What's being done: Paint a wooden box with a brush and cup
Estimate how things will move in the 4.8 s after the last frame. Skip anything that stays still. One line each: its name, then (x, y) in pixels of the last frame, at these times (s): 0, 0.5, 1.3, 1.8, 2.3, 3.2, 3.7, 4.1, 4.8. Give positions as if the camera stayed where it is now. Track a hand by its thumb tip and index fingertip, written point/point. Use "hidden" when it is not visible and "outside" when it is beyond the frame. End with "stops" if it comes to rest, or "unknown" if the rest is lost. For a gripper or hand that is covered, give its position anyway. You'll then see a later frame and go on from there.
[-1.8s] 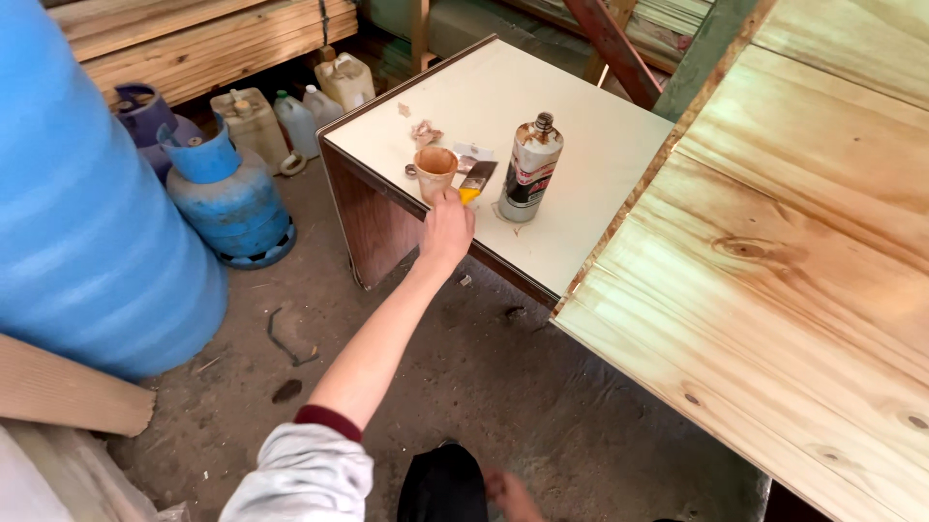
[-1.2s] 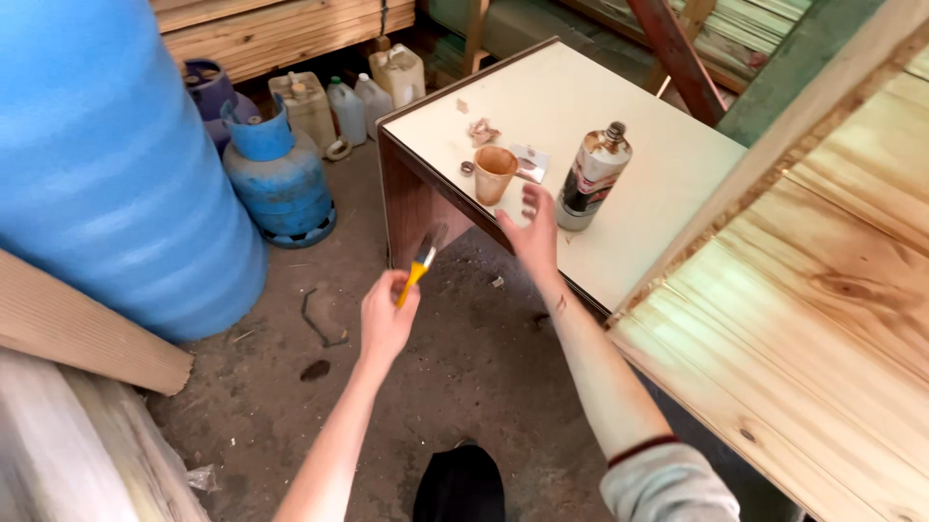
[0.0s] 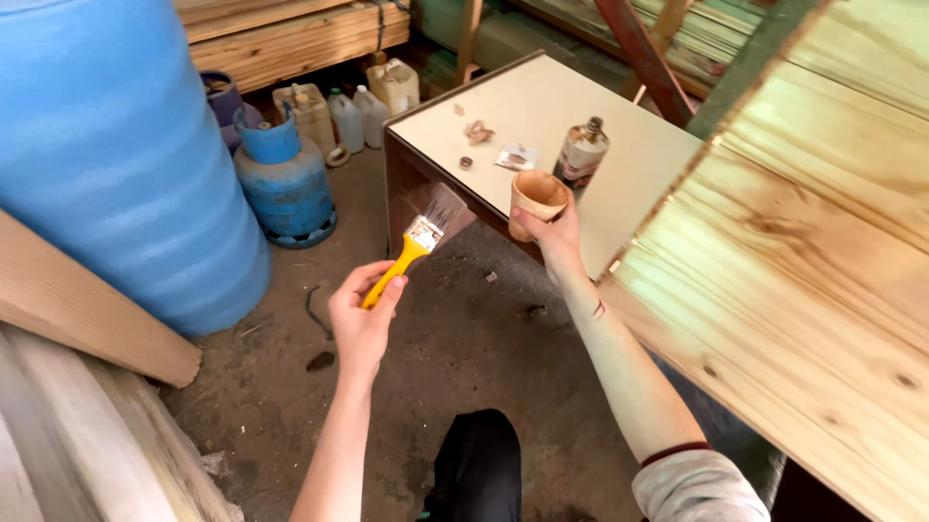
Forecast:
yellow-handled paintbrush: (412, 251) (508, 321) (804, 361) (895, 391) (869, 408) (905, 399) outside (907, 489) (810, 360)
stained tan cup: (534, 203) (649, 322) (785, 461) (812, 487) (812, 474) (814, 501) outside (829, 518) (840, 484)
left hand: (401, 278)/(393, 263) (497, 331)/(480, 299) (820, 339)/(791, 287) outside/(899, 357) (891, 411)/(885, 382) (926, 401)/(928, 369) outside (895, 504)/outside (834, 383)/(809, 335)
right hand: (509, 211)/(545, 180) (600, 335)/(647, 284) (720, 455)/(757, 393) (741, 478)/(780, 418) (729, 456)/(780, 404) (735, 484)/(787, 435) (750, 503)/(806, 454) (748, 500)/(800, 450) (766, 460)/(821, 411)

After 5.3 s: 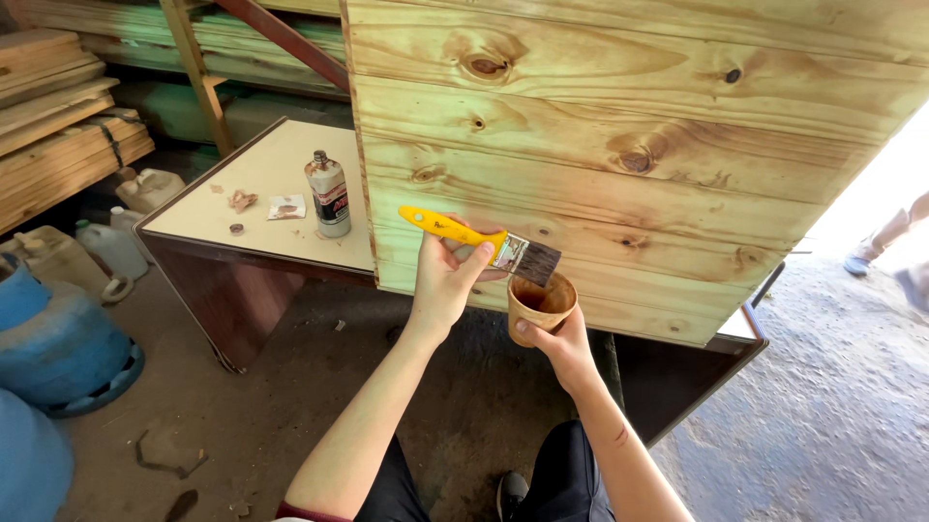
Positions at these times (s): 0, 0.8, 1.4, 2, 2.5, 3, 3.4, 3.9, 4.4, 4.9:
yellow-handled paintbrush: (482, 242) (462, 191) (474, 187) (391, 187) (366, 186) (420, 193) (457, 200) (505, 207) (438, 189) (372, 186)
stained tan cup: (540, 307) (534, 331) (530, 362) (539, 390) (540, 427) (557, 357) (569, 276) (575, 267) (577, 287) (583, 292)
left hand: (495, 247)/(468, 226) (483, 190)/(474, 174) (495, 185)/(486, 171) (410, 177)/(396, 165) (379, 171)/(370, 161) (438, 181)/(430, 169) (476, 191)/(469, 175) (529, 201)/(524, 183) (464, 179)/(453, 165) (392, 172)/(378, 162)
right hand: (511, 325)/(535, 280) (512, 348)/(524, 313) (510, 377)/(527, 342) (520, 404)/(535, 371) (521, 442)/(528, 406) (536, 372)/(550, 334) (542, 288)/(567, 251) (542, 282)/(568, 244) (550, 301)/(573, 262) (555, 308)/(579, 268)

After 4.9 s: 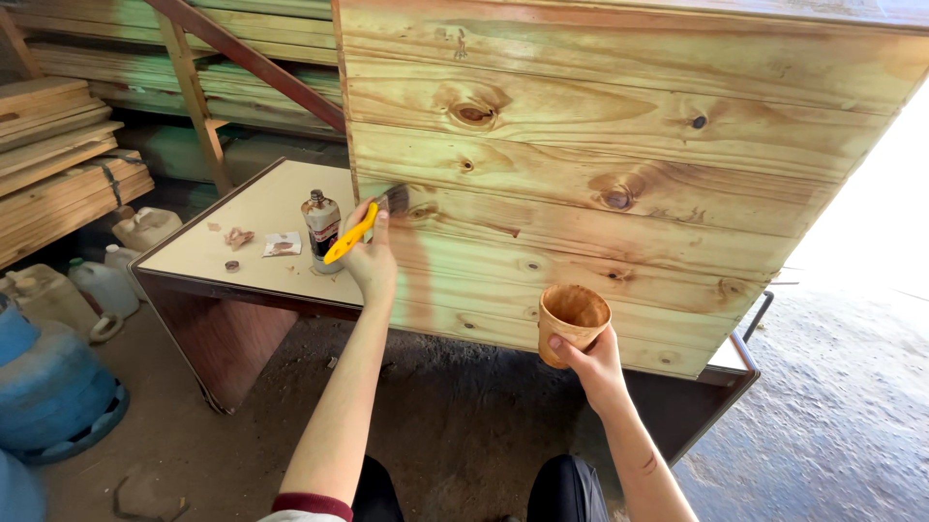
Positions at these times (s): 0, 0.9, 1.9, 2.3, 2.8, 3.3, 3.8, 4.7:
yellow-handled paintbrush: (366, 223) (455, 245) (452, 245) (374, 236) (394, 237) (489, 238) (531, 243) (426, 225)
stained tan cup: (572, 323) (574, 336) (583, 347) (582, 350) (583, 355) (594, 369) (599, 370) (592, 374)
left hand: (385, 210)/(371, 200) (469, 234)/(460, 221) (470, 240)/(464, 226) (387, 225)/(381, 217) (406, 222)/(398, 213) (500, 226)/(493, 219) (548, 234)/(545, 229) (440, 215)/(437, 210)
right hand: (545, 340)/(567, 300) (548, 351)/(571, 311) (562, 361)/(572, 330) (561, 365)/(569, 332) (564, 369)/(573, 338) (572, 380)/(582, 348) (577, 381)/(586, 351) (572, 385)/(581, 357)

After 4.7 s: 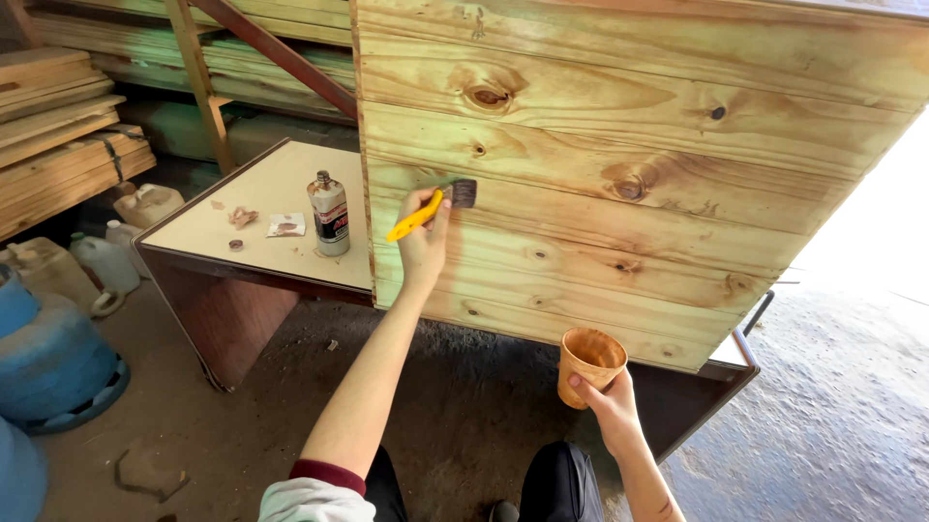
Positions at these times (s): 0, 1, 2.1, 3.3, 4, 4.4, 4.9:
yellow-handled paintbrush: (431, 210) (372, 218) (557, 236) (453, 220) (365, 227) (424, 235) (505, 243)
stained tan cup: (591, 365) (586, 301) (643, 333) (633, 344) (606, 337) (589, 323) (597, 332)
left hand: (445, 200)/(442, 194) (388, 206)/(377, 197) (571, 230)/(564, 218) (464, 212)/(459, 203) (377, 217)/(372, 212) (442, 225)/(431, 219) (524, 237)/(514, 226)
right hand: (570, 375)/(581, 348) (560, 312)/(586, 274) (612, 341)/(638, 307) (612, 353)/(623, 322) (586, 346)/(597, 317) (564, 337)/(589, 298) (569, 346)/(592, 308)

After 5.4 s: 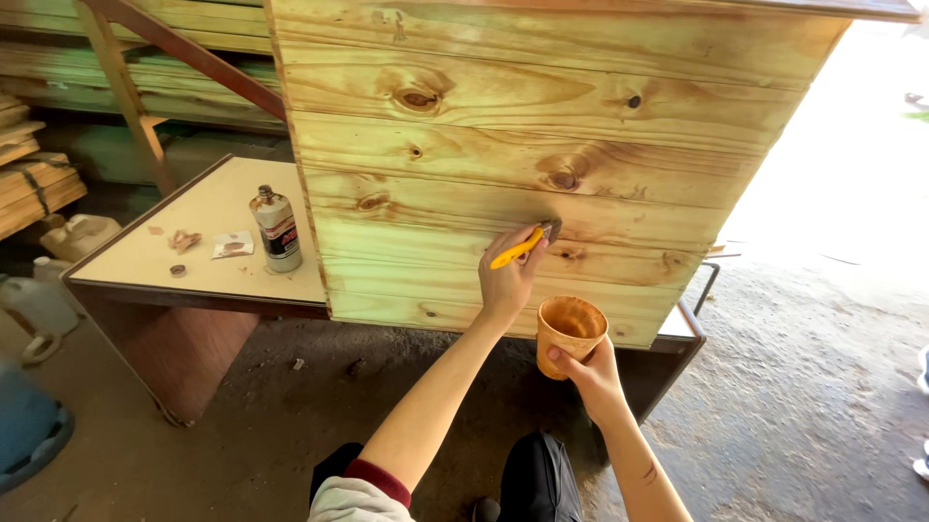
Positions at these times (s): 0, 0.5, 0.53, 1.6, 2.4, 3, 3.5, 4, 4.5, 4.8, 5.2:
yellow-handled paintbrush: (527, 244) (511, 237) (508, 236) (505, 282) (543, 406) (540, 414) (545, 404) (558, 360) (562, 322) (561, 304) (530, 241)
stained tan cup: (569, 335) (604, 352) (606, 354) (563, 362) (543, 437) (542, 442) (542, 434) (575, 402) (609, 393) (625, 396) (629, 400)
left hand: (546, 241)/(538, 227) (529, 234)/(523, 222) (524, 233)/(517, 221) (534, 303)/(528, 285) (546, 425)/(524, 412) (543, 431)/(528, 415) (547, 411)/(543, 393) (572, 377)/(572, 359) (588, 337)/(583, 323) (586, 314)/(582, 298) (543, 232)/(535, 230)
right hand: (545, 349)/(564, 313) (578, 363)/(600, 330) (580, 363)/(602, 331) (532, 387)/(553, 344) (508, 466)/(533, 398) (508, 472)/(531, 403) (512, 464)/(534, 404) (542, 427)/(565, 377) (576, 407)/(595, 364) (594, 411)/(609, 377) (598, 413)/(613, 379)

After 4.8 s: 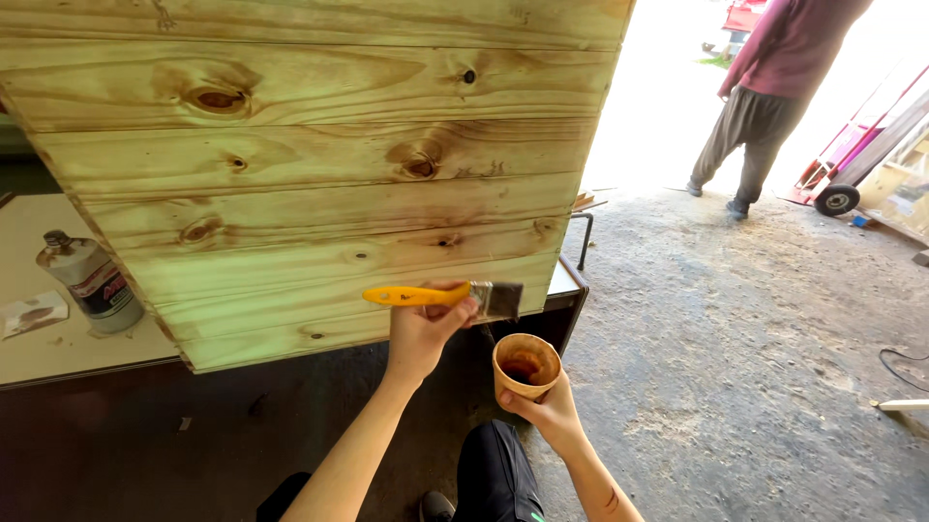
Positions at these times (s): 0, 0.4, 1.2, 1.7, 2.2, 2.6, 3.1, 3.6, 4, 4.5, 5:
yellow-handled paintbrush: (447, 297) (399, 241) (471, 208) (522, 213) (518, 207) (501, 212) (455, 225) (394, 243) (457, 224) (513, 210) (540, 195)
stained tan cup: (525, 370) (530, 372) (530, 380) (544, 388) (565, 386) (564, 353) (562, 346) (555, 348) (561, 348) (578, 350) (579, 349)
left hand: (472, 302)/(466, 286) (411, 229)/(403, 228) (477, 200)/(462, 216) (524, 206)/(512, 215) (531, 196)/(512, 214) (510, 204)/(491, 217) (460, 214)/(448, 225) (395, 232)/(386, 233) (462, 211)/(450, 220) (523, 200)/(508, 212) (557, 187)/(540, 207)
right hand: (500, 393)/(508, 355) (504, 393)/(513, 355) (506, 402)/(512, 369) (518, 407)/(524, 373) (539, 405)/(547, 372) (537, 372)/(544, 340) (535, 364)/(541, 333) (530, 365)/(534, 332) (535, 367)/(541, 333) (552, 367)/(558, 334) (553, 365)/(560, 334)

